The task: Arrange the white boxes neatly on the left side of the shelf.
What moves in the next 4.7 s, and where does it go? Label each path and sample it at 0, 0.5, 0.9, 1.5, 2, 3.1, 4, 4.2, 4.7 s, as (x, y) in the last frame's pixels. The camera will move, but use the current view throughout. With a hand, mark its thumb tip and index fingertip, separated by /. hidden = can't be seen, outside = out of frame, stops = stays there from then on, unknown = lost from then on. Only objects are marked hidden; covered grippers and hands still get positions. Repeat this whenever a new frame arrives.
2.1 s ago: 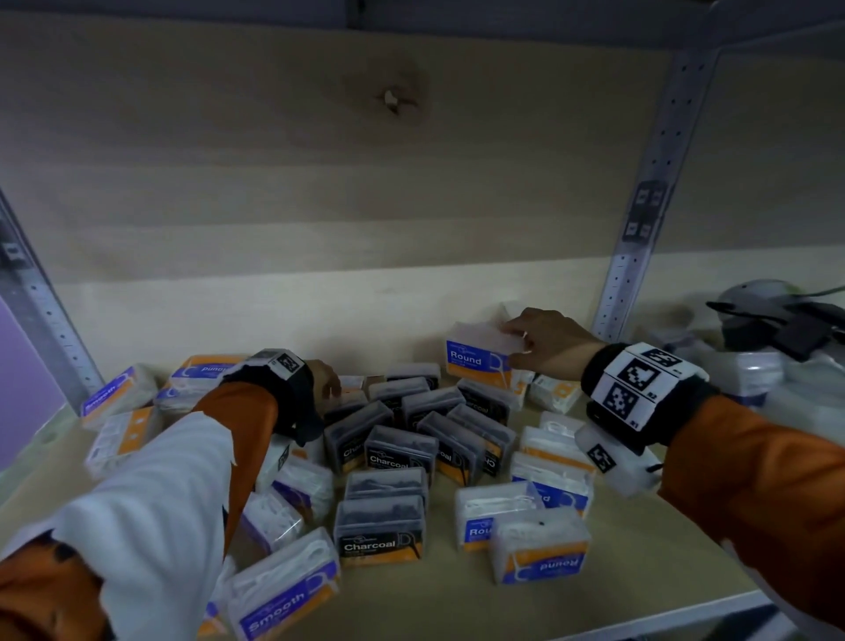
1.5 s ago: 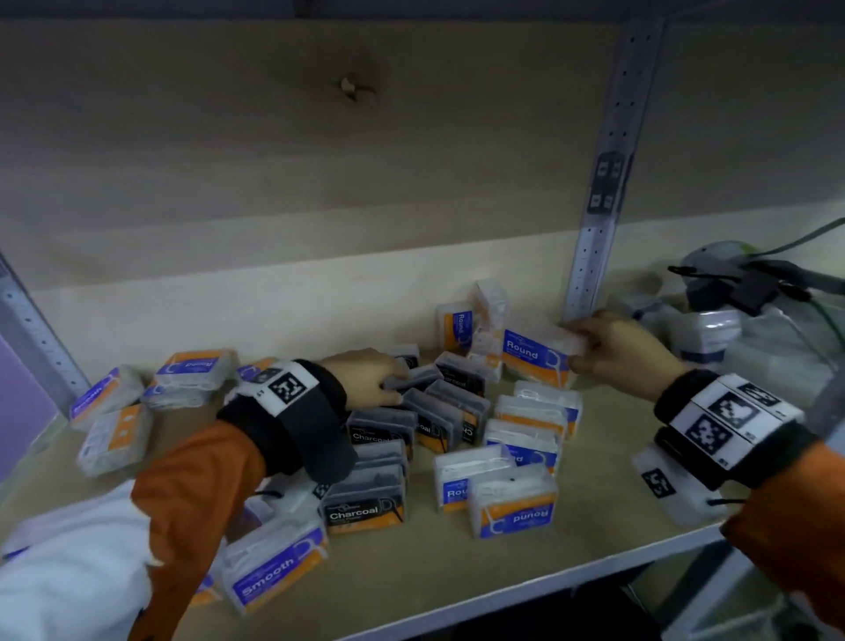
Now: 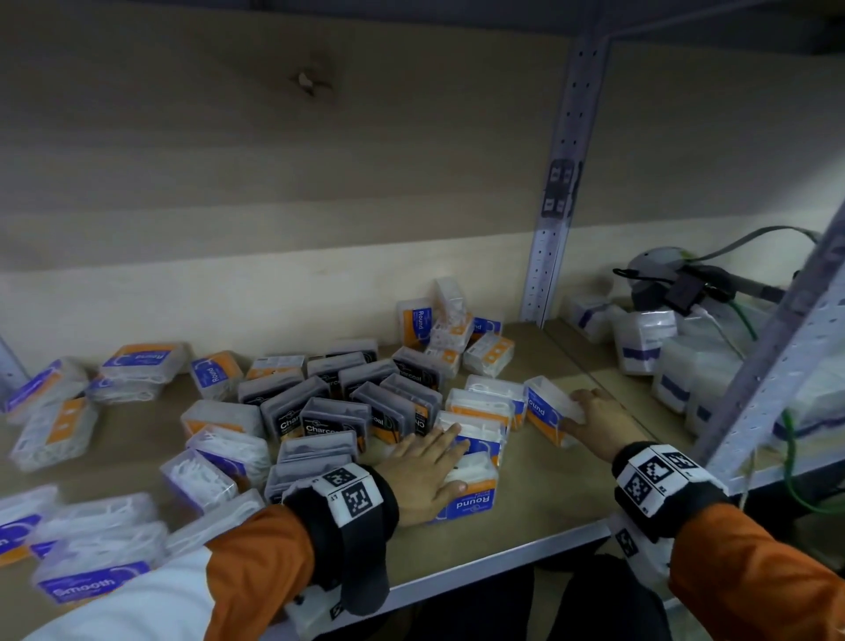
white Round floss-pick box: (415, 321) (415, 321) (415, 321) (417, 323) (420, 326) (384, 313) (500, 339) (501, 357) (504, 370)
white Smooth floss-pick box: (488, 354) (488, 354) (488, 354) (488, 354) (517, 361) (544, 345) (580, 332) (578, 334) (566, 339)
left hand: (463, 483)/(466, 437) (461, 435)/(467, 417) (425, 328)/(428, 323) (418, 309)/(422, 301) (428, 312)/(432, 297) (374, 314)/(375, 292) (478, 343)/(481, 320) (483, 358)/(484, 340) (491, 351)/(491, 338)
right hand: (559, 417)/(570, 394) (549, 366)/(544, 349) unknown

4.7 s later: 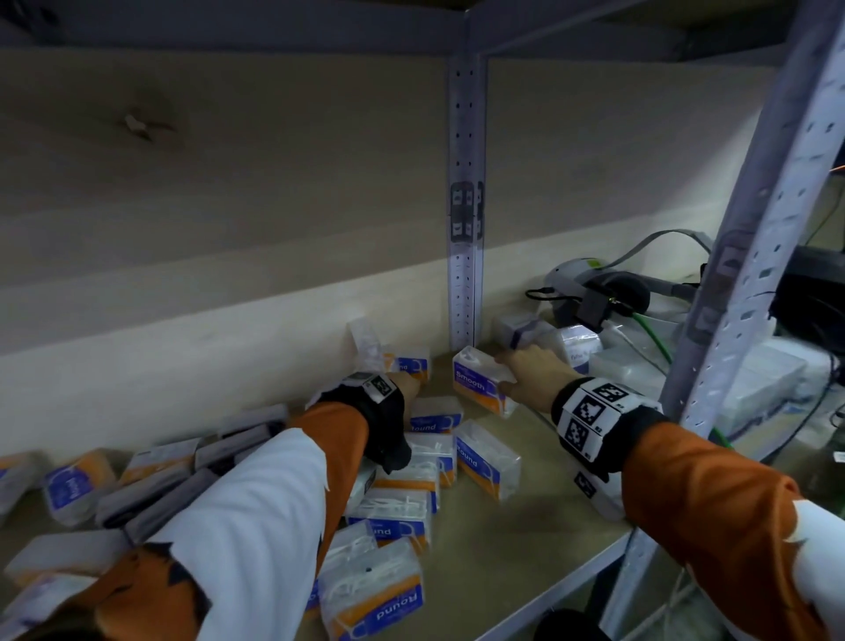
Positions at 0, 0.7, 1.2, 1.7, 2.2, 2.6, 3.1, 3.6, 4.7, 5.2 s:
white Smooth floss-pick box: (483, 381) (463, 371) (359, 398) (157, 479) outside outside outside outside stops
left hand: (414, 399)/(414, 381) (377, 399)/(377, 381) (159, 524)/(180, 498) outside outside outside outside outside unknown
right hand: (497, 380)/(498, 359) (477, 369)/(477, 346) (377, 400)/(375, 365) (191, 468)/(191, 423) outside outside unknown

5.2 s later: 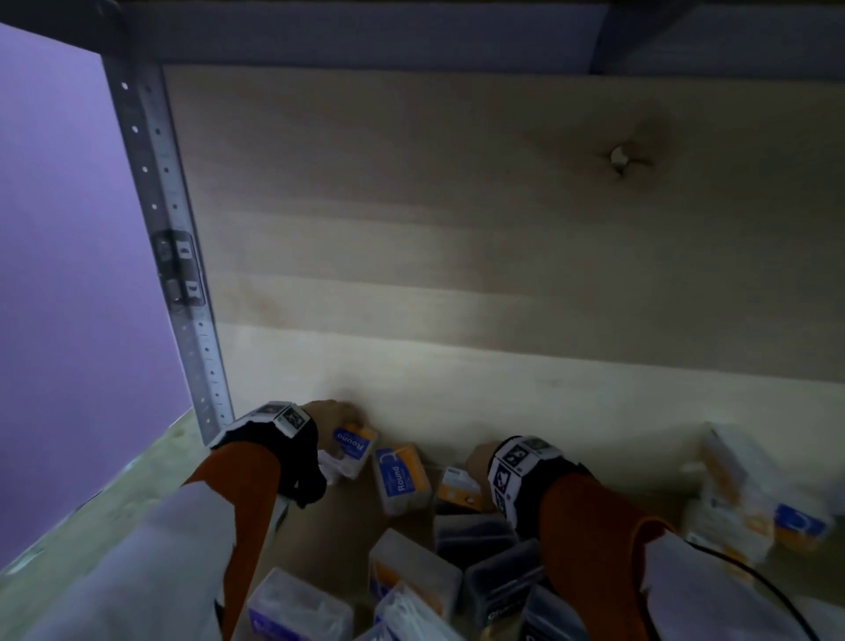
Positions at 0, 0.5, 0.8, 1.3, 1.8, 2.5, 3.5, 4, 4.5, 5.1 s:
white Round floss-pick box: (351, 447) (342, 449) (328, 467) (321, 459) (429, 493) outside outside outside outside outside
black Charcoal floss-pick box: (473, 481) (479, 475) (479, 473) (475, 490) (491, 499) stops
left hand: (333, 449)/(354, 422) (331, 465)/(342, 417) (323, 469)/(331, 424) (322, 450)/(330, 419) (439, 497)/(456, 438) outside outside outside (809, 595)/(765, 572) (797, 449)/(727, 442)

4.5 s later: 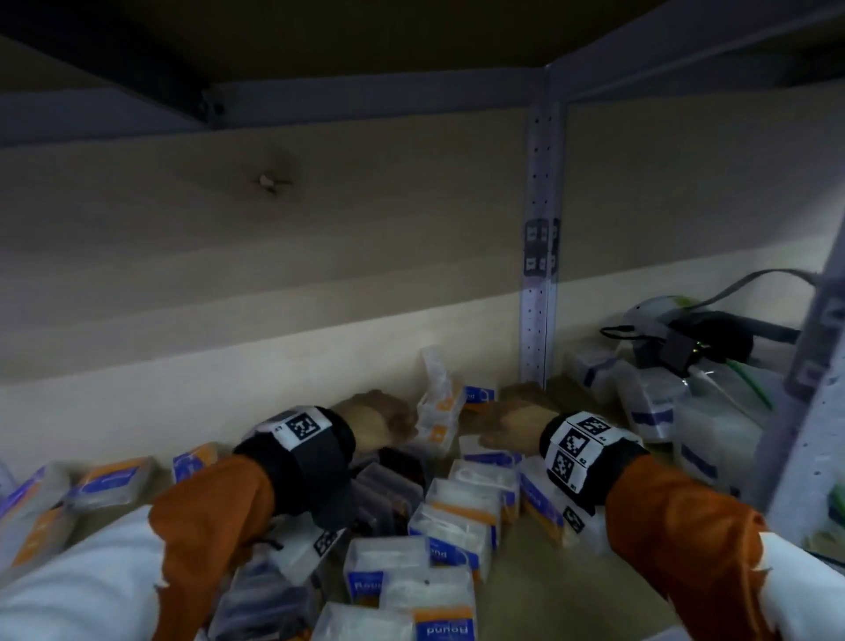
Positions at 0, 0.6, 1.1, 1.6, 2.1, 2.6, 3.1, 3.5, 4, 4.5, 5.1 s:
white Smooth floss-pick box: (436, 370) (435, 376) (433, 370) (438, 384) (435, 385) (413, 389) (397, 411) (352, 429) (121, 524) (54, 533) (68, 551)
white Round floss-pick box: (479, 394) (479, 394) (480, 397) (479, 395) (500, 405) (532, 414) (548, 450) (535, 447) (521, 469) stops
left hand: (412, 429)/(406, 428) (453, 349)/(425, 359) (428, 368)/(414, 362) (431, 373)/(424, 362) (427, 377)/(422, 362) (409, 379)/(403, 358) (391, 403)/(385, 373) (337, 429)/(340, 397) (84, 540)/(105, 483) (10, 566)/(34, 510) (15, 566)/(63, 524)
right hand: (478, 439)/(477, 429) (494, 399)/(492, 380) (492, 396)/(488, 379) (492, 397)/(489, 383) (505, 404)/(505, 375) (535, 416)/(540, 388) (554, 455)/(565, 436) (528, 453)/(540, 430) (333, 579)/(323, 512) outside/(313, 568) outside/(314, 568)

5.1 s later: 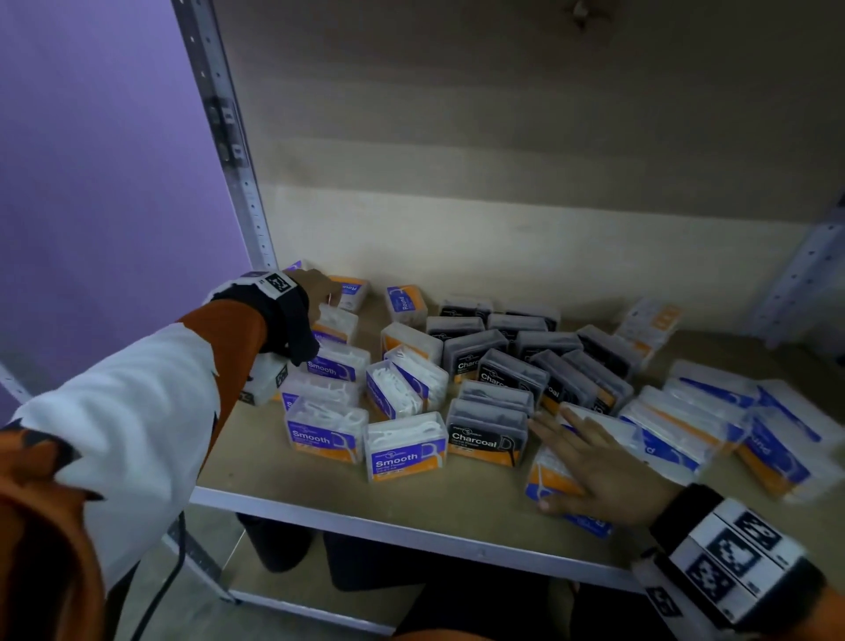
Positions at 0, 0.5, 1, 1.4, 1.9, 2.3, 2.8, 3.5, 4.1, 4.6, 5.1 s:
white Smooth floss-pick box: (334, 324) (325, 335) (317, 336) stops
white Smooth floss-pick box: (651, 320) (651, 320) (651, 320) (651, 320) (641, 327) (646, 334) (641, 336) (650, 323) (716, 296) (789, 360) (840, 421)
white Round floss-pick box: (405, 303) (405, 303) (405, 303) (405, 303) (405, 303) (405, 310) (396, 307) (380, 297) (428, 267) (684, 417) (804, 536)
left hand: (308, 319)/(331, 304) (301, 341)/(316, 315) (323, 315)/(328, 304) (367, 297)/(392, 278) (393, 309)/(423, 286) (383, 315)/(420, 292) (382, 305)/(412, 284) (377, 291)/(397, 273) (422, 271)/(430, 236) (695, 419)/(661, 387) (801, 523)/(775, 480)
right hand: (527, 503)/(527, 410) (526, 504)/(526, 410) (614, 342)/(611, 303) (631, 321)/(644, 297) (634, 326)/(638, 304) (625, 328)/(645, 317) (638, 323)/(646, 310) (654, 313)/(663, 288) (720, 294)/(736, 261) (815, 372)/(823, 324) outside

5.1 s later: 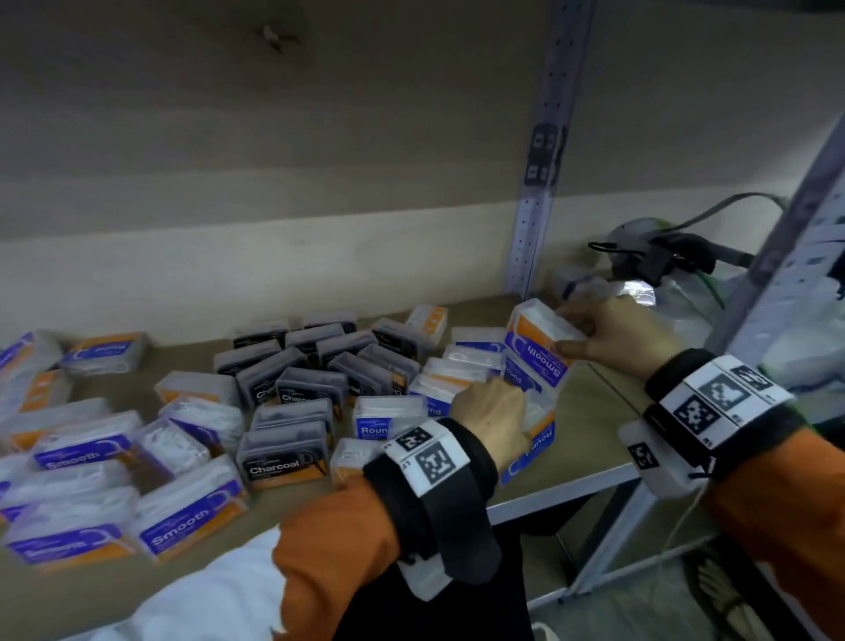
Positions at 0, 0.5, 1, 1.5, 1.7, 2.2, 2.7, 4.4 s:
white Smooth floss-pick box: (541, 344) (534, 350) (483, 332) (328, 312) (254, 318) (154, 340) (153, 370) (183, 390)
white Round floss-pick box: (531, 439) (526, 416) (506, 427) (506, 427) (506, 427) hidden hidden hidden
left hand: (526, 430)/(510, 403) (507, 412)/(497, 399) (482, 404)/(465, 382) (249, 400)/(261, 371) (173, 430)/(184, 393) (144, 477)/(150, 431) (145, 476)/(151, 431) (54, 412)/(21, 421)
right hand: (553, 348)/(551, 314) (543, 355)/(541, 321) (492, 338)/(481, 306) (321, 310)/(315, 278) (240, 315)/(238, 283) (148, 334)/(125, 308) (111, 372)/(143, 356) (136, 354)/(130, 347)

